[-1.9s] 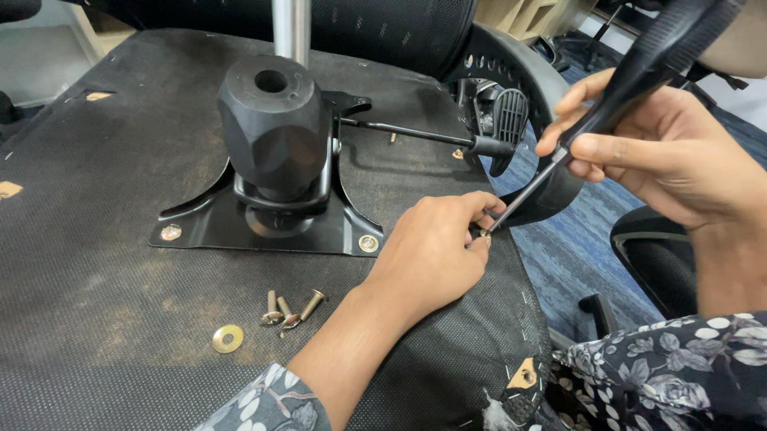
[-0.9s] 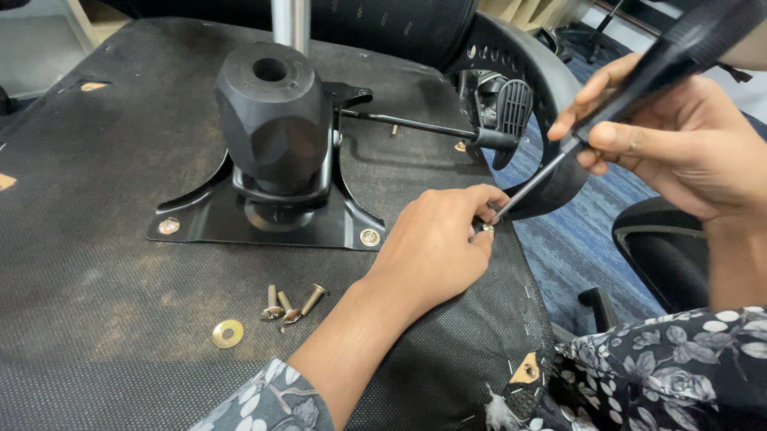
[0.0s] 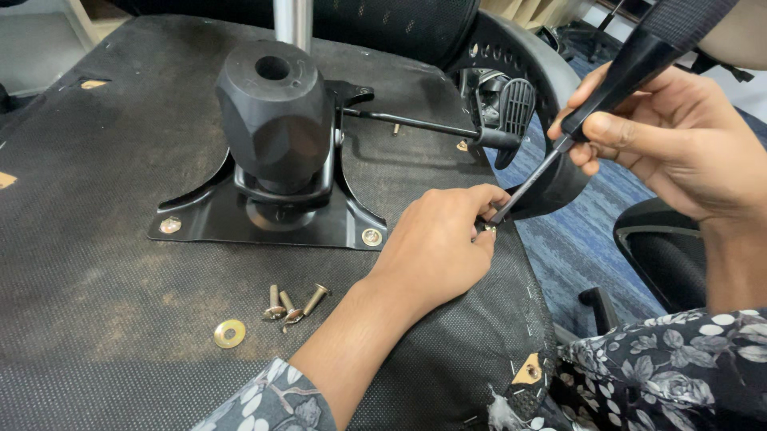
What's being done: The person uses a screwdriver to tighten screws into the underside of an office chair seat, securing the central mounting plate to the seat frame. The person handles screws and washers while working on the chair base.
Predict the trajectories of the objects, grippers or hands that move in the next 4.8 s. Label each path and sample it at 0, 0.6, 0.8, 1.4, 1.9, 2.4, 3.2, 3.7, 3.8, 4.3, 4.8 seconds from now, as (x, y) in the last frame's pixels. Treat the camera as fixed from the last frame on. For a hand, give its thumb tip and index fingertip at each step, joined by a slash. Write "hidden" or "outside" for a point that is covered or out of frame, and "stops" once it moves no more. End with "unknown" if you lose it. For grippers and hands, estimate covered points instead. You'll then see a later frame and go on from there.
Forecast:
black-handled screwdriver: (596, 105) (593, 85) (571, 93) (592, 121) (592, 127) (600, 131) (597, 131) (633, 153) (632, 150) (596, 137) (623, 139)
small metal screw: (490, 229) (496, 231) (501, 239) (508, 260) (514, 262) (514, 258) (509, 260) (519, 271) (523, 274) (519, 265) (517, 266)
left hand: (488, 233)/(506, 200) (497, 239)/(510, 207) (500, 245)/(511, 215) (491, 259)/(521, 226) (495, 271)/(518, 226) (495, 264)/(521, 222) (489, 278)/(508, 231) (496, 285)/(519, 230) (498, 288)/(521, 240) (495, 282)/(509, 223) (488, 279)/(509, 213)
right hand: (597, 123)/(579, 99) (556, 128)/(566, 110) (556, 119)/(547, 100) (592, 137)/(560, 100) (602, 138)/(568, 112) (611, 141)/(578, 109) (612, 146)/(572, 120) (600, 176)/(619, 138) (605, 165)/(636, 148) (626, 139)/(622, 121) (651, 139)/(616, 120)

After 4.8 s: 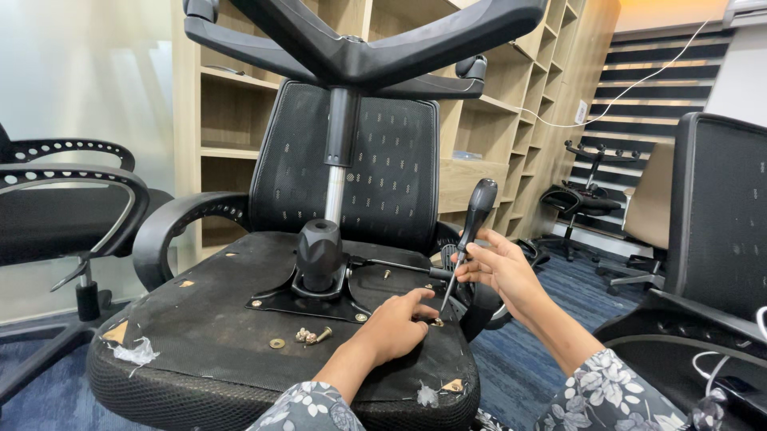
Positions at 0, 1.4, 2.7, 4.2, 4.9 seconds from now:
black-handled screwdriver: (464, 247) (458, 244) (445, 242) (437, 243) (448, 244)
left hand: (420, 326)/(431, 292) (417, 331)/(442, 303) (432, 303)/(425, 291) (436, 296)/(434, 299) (438, 300)/(436, 300)
right hand: (471, 244)/(461, 241) (456, 246)/(457, 240) (447, 249)/(438, 246) (441, 251)/(441, 249) (452, 250)/(446, 246)

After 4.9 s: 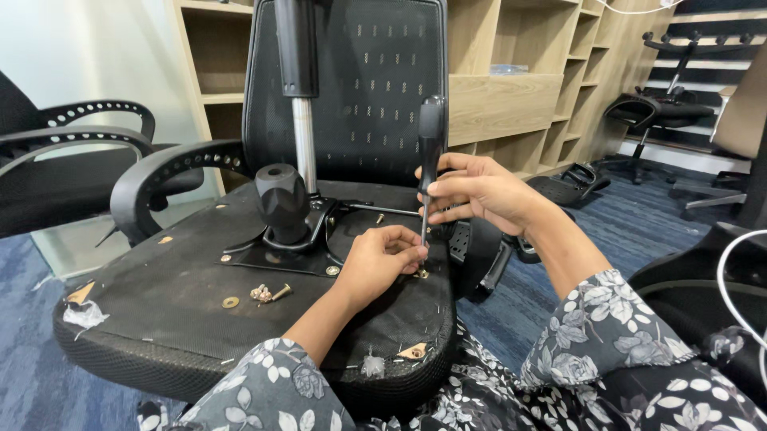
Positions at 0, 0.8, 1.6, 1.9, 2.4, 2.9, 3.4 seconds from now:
black-handled screwdriver: (428, 180) (422, 180) (410, 183) (419, 180) (422, 179) (423, 177) (446, 180)
right hand: (432, 187)/(427, 182) (431, 188)/(414, 172) (411, 195)/(407, 181) (421, 201)/(408, 179) (432, 196)/(410, 180) (433, 184)/(411, 175) (436, 189)/(420, 177)

